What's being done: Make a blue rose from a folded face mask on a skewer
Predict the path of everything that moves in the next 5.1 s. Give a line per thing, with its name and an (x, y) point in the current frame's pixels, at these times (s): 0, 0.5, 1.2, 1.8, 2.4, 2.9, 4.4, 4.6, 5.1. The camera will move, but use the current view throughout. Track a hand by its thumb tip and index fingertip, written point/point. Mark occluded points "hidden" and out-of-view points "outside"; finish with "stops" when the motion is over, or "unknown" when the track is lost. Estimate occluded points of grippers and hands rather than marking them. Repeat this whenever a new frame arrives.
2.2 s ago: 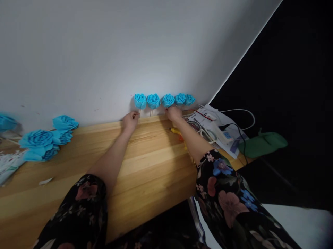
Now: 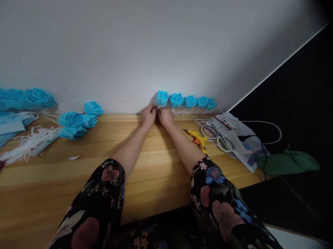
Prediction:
left hand: (153, 109)/(157, 108) (160, 105)/(155, 97) (158, 105)/(157, 96) (157, 108)/(154, 99) (158, 108)/(156, 106) (157, 107)/(155, 109) (156, 107)/(157, 108) (154, 106)/(156, 108) (151, 117)/(152, 118)
right hand: (158, 110)/(159, 113) (157, 110)/(158, 113) (158, 111)/(157, 114) (157, 110)/(157, 112) (157, 110)/(158, 112) (156, 109)/(156, 112) (161, 113)/(158, 112) (163, 113)/(159, 112) (158, 134)/(152, 130)

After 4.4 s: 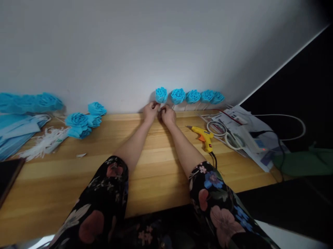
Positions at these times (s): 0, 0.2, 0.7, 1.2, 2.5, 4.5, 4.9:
blue mask rose on skewer: (96, 109) (96, 109) (96, 109) (96, 109) (100, 108) (155, 150) (155, 150)
left hand: (159, 104)/(160, 105) (157, 104)/(159, 105) (154, 115)/(155, 116) (138, 128)/(140, 127) (99, 106)/(94, 103) (70, 111)/(76, 114) (70, 112)/(78, 112)
right hand: (164, 110)/(161, 109) (166, 110)/(163, 109) (161, 132)/(155, 128) (157, 146)/(151, 144) (156, 148)/(151, 146) (126, 147)/(114, 130) (109, 130)/(102, 114)

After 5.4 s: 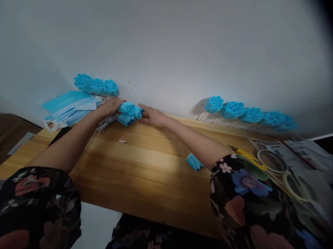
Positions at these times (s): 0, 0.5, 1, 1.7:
blue mask rose on skewer: (195, 162) (195, 162) (195, 160) (227, 115)
left hand: (122, 101)/(127, 104) (119, 96)/(119, 96) (155, 136)/(161, 130) (204, 125)/(200, 130)
right hand: (141, 120)/(136, 104) (165, 122)/(161, 106) (187, 161)/(186, 136) (218, 129)/(209, 122)

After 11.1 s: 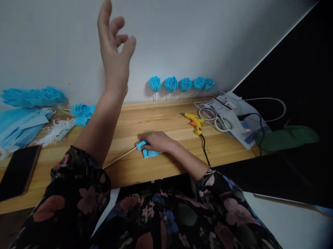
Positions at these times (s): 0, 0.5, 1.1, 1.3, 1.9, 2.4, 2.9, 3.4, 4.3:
skewer with blue rosebud: (141, 145) (137, 153) (147, 131) (149, 124) (141, 105) (144, 114) (147, 113) (151, 119) (139, 115)
bunch of folded blue mask petals: (150, 152) (151, 156) (160, 138) (159, 133) (166, 122) (160, 146) (142, 162) stops
right hand: (143, 147)/(141, 144) (136, 155)/(144, 153) (146, 128)/(149, 132) (148, 121)/(153, 127) (165, 103)/(158, 111) (147, 139)/(142, 141) (147, 120)/(145, 124) (149, 120)/(150, 121) (148, 124)/(146, 122)

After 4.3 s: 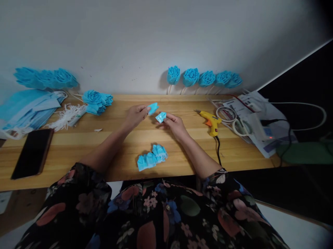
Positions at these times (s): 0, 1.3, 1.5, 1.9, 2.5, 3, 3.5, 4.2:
skewer with blue rosebud: (152, 109) (159, 116) (160, 120) (159, 119) (158, 115) stops
small blue mask petal: (160, 118) (164, 129) stops
left hand: (153, 108)/(145, 116) (159, 118)/(156, 117) (159, 118)/(157, 120) (155, 114)/(153, 117) (153, 111)/(151, 115) (162, 118)/(157, 114) (157, 115)/(153, 118) (158, 111)/(150, 118)
right hand: (160, 119)/(158, 116) (161, 118)/(161, 116) (162, 120)/(163, 117) (161, 120)/(164, 119) (164, 116)/(161, 111) (160, 117)/(164, 126) (158, 119)/(161, 127) (170, 109)/(160, 118)

